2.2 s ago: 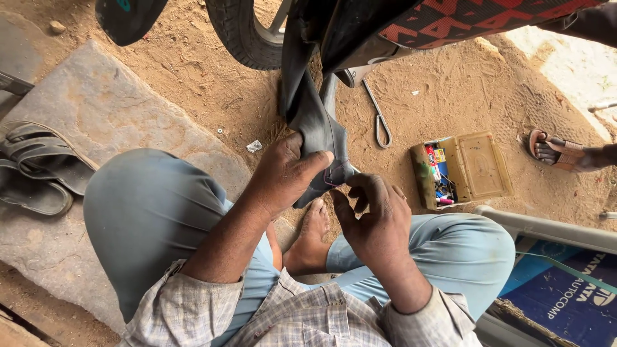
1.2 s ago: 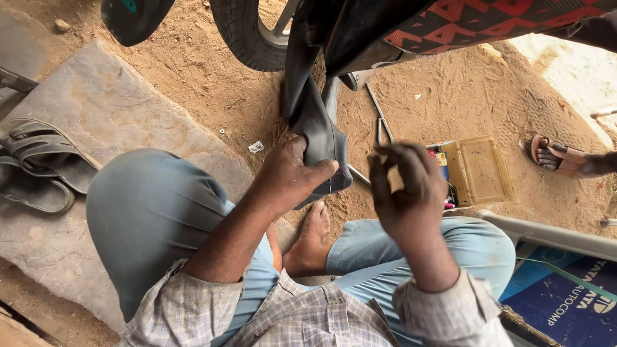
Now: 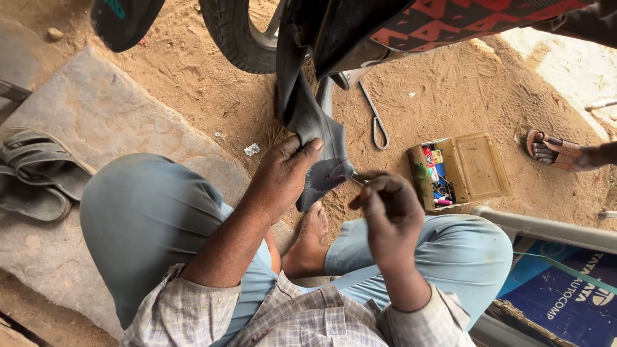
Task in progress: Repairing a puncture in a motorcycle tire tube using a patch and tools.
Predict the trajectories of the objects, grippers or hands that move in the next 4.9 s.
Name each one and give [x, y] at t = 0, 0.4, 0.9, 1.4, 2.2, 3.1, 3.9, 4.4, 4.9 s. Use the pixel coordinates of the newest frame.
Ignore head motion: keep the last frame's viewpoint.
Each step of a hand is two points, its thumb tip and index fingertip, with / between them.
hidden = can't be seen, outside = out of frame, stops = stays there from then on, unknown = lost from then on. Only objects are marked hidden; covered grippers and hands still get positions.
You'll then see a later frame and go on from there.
black rubber inner tube: [313, 130] [308, 128] [297, 123] [313, 120] [294, 105] [289, 102] [321, 120] [316, 133] [319, 134]
sewing needle with purple thread: [358, 182] [326, 244] [344, 251] [339, 161] [352, 235] [365, 270] hidden hidden [354, 159]
left hand: [319, 141]/[328, 150] [310, 137]/[322, 139] [309, 142]/[310, 140] [299, 132]/[314, 118] [269, 116]/[284, 124] [268, 109]/[284, 99] [315, 134]/[329, 137] [300, 177]/[304, 172] unknown
right hand: [366, 190]/[368, 189] [338, 249]/[336, 250] [347, 265]/[341, 264] [354, 158]/[344, 135] [365, 252]/[355, 252] [376, 277]/[368, 280] [367, 211]/[362, 200] [353, 172]/[349, 164] [363, 166]/[367, 166]

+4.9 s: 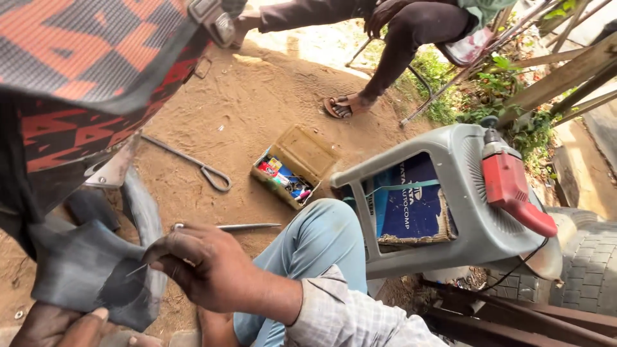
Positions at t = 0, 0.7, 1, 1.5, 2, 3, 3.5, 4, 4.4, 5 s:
black rubber inner tube: [113, 256] [118, 256] [109, 258] [110, 254] [110, 254] [111, 253] [112, 254] [109, 255] [97, 261] [94, 261]
sewing needle with purple thread: [137, 270] [153, 263] [142, 271] [141, 270] [147, 269] [144, 272] [153, 272] [157, 270] [154, 278] [152, 281]
right hand: [153, 267]/[157, 263] [174, 258]/[158, 256] [163, 260]/[144, 260] [157, 261]/[148, 259] [160, 264]/[156, 261] [158, 270]/[157, 264] [167, 276]/[167, 272] [170, 270]/[171, 268] [165, 279]/[160, 283] [164, 282]/[159, 284]

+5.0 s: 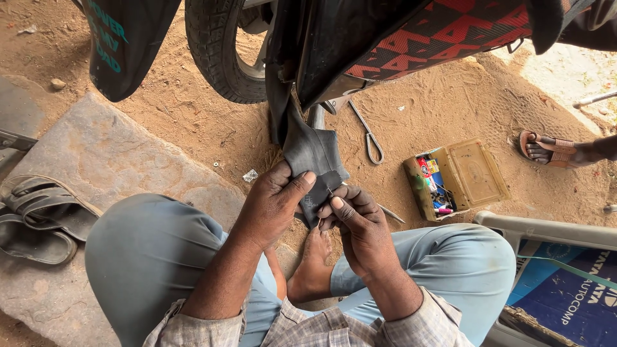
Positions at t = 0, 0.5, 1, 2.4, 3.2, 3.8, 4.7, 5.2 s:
black rubber inner tube: [310, 151] [307, 157] [297, 160] [315, 151] [318, 158] [314, 148] stops
sewing needle with purple thread: [331, 193] [320, 190] [315, 188] [338, 139] [307, 87] [320, 74] [346, 183] [343, 180]
left hand: [311, 176]/[319, 169] [307, 181]/[312, 181] [296, 177]/[307, 177] [320, 177]/[330, 177] [317, 185]/[325, 180] [317, 181]/[326, 172] [313, 189]/[327, 171] [315, 189]/[327, 168]
right hand: [338, 201]/[333, 199] [331, 196]/[325, 200] [324, 198]/[327, 195] [360, 134]/[341, 134] [326, 8]/[319, 51] [342, 104]/[319, 82] [357, 178]/[360, 164] [354, 177]/[356, 170]

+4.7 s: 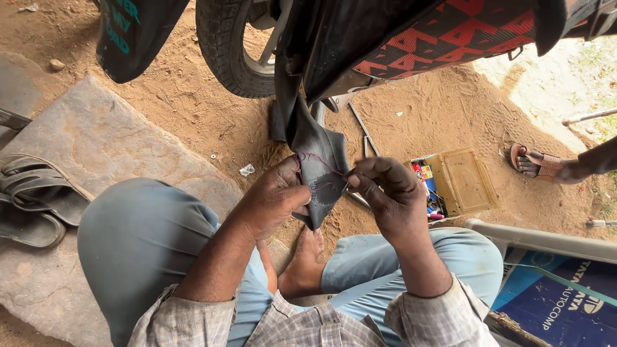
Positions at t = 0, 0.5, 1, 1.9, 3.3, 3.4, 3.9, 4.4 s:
sewing needle with purple thread: [344, 186] [341, 183] [343, 182] [335, 181] [332, 183] stops
right hand: [356, 181]/[359, 168] [352, 181]/[354, 174] [354, 182]/[359, 177] [335, 175]/[337, 167] [328, 169]/[334, 167] [328, 169]/[333, 168] [328, 173]/[334, 172] [328, 179]/[331, 176]

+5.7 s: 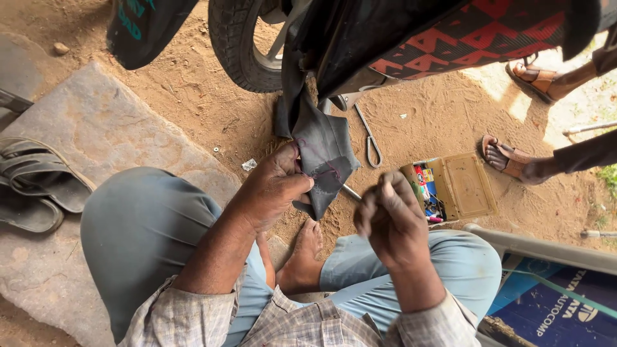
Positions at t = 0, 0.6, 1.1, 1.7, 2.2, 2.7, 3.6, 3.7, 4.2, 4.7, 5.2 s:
black rubber inner tube: [318, 136] [305, 129] [307, 127] [310, 130] [313, 132] [313, 132] [313, 132] [313, 132] [315, 133] [316, 135] [321, 139]
sewing needle with purple thread: [382, 180] [366, 271] [367, 248] [334, 175] stops
left hand: [308, 181]/[323, 154] [291, 172]/[309, 142] [294, 172]/[310, 145] [303, 174]/[314, 155] [305, 177]/[315, 159] [302, 177]/[315, 159] [303, 177]/[315, 155] [304, 177]/[315, 154] [305, 177]/[316, 155] [304, 181]/[318, 162] [310, 185]/[323, 171]
right hand: [389, 190]/[382, 186] [371, 276]/[376, 289] [376, 256]/[381, 249] [347, 183]/[346, 175] [336, 184]/[342, 177] [338, 188]/[335, 186] [337, 190]/[333, 187] [338, 190]/[334, 186] [338, 191]/[336, 185] [335, 191]/[335, 189] [334, 185]/[339, 179]

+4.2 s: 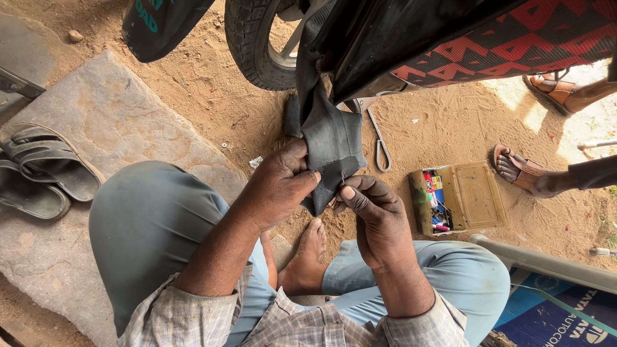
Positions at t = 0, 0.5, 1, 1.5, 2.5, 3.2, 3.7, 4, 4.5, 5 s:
black rubber inner tube: [330, 132] [331, 135] [335, 138] [334, 139] [335, 146] [331, 138] stops
sewing needle with purple thread: [343, 178] [341, 178] [344, 176] [352, 157] [388, 79] [356, 189] [353, 186] [352, 185] [353, 183] [349, 175]
left hand: [318, 176]/[329, 154] [316, 180]/[331, 161] [322, 184]/[335, 171] [325, 193]/[337, 180] [324, 194]/[333, 180] [323, 185]/[339, 160] [324, 183]/[336, 162] stops
right hand: [350, 193]/[348, 186] [347, 192]/[346, 190] [346, 186]/[353, 180] [361, 165]/[362, 166] outside/[447, 15] [367, 197]/[370, 190] [362, 195]/[364, 189] [363, 193]/[363, 187] [362, 194]/[362, 187] [360, 182]/[360, 172]

